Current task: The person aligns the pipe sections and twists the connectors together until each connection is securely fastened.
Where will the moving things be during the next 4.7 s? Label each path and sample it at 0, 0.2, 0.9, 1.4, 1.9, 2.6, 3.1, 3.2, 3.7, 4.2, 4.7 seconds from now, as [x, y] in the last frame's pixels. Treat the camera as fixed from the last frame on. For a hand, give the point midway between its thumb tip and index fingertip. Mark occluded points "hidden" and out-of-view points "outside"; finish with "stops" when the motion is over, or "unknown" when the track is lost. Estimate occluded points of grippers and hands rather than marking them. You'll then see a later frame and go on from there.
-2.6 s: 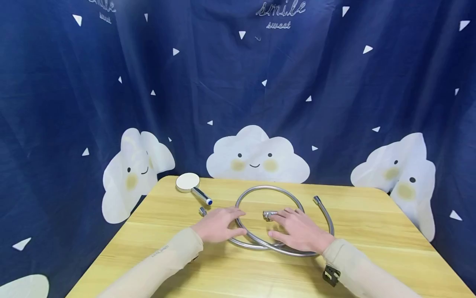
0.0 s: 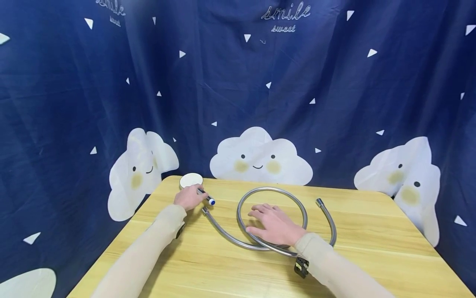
left hand: [203, 193] [203, 193] [206, 191] [207, 193] [210, 196] [210, 201] [208, 199] [208, 199] [210, 197] [211, 193] [210, 192]
right hand: [246, 223] [241, 223] [231, 224] [226, 224] [226, 224] [223, 225] [221, 225] [220, 225] [218, 223] [214, 224] [213, 226]

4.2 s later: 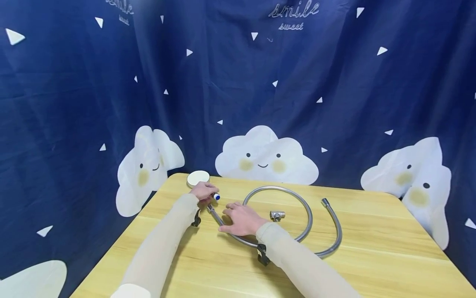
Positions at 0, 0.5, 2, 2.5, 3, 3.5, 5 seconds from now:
chrome shower head with white face: [200, 180] [200, 180] [200, 180] [200, 180] [199, 180] [197, 178] [191, 173]
left hand: [216, 191] [216, 190] [216, 189] [215, 189] [213, 187] [207, 184] [205, 180]

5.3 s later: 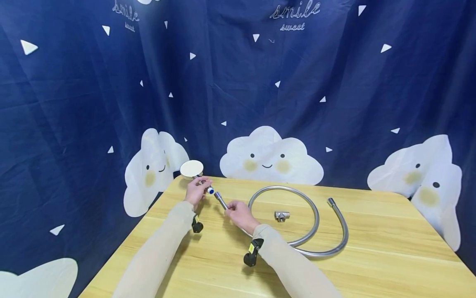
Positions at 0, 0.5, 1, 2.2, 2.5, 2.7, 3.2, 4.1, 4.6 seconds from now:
right hand: [223, 214] [222, 211] [221, 208] [219, 203] [219, 205] [218, 205] [218, 201] stops

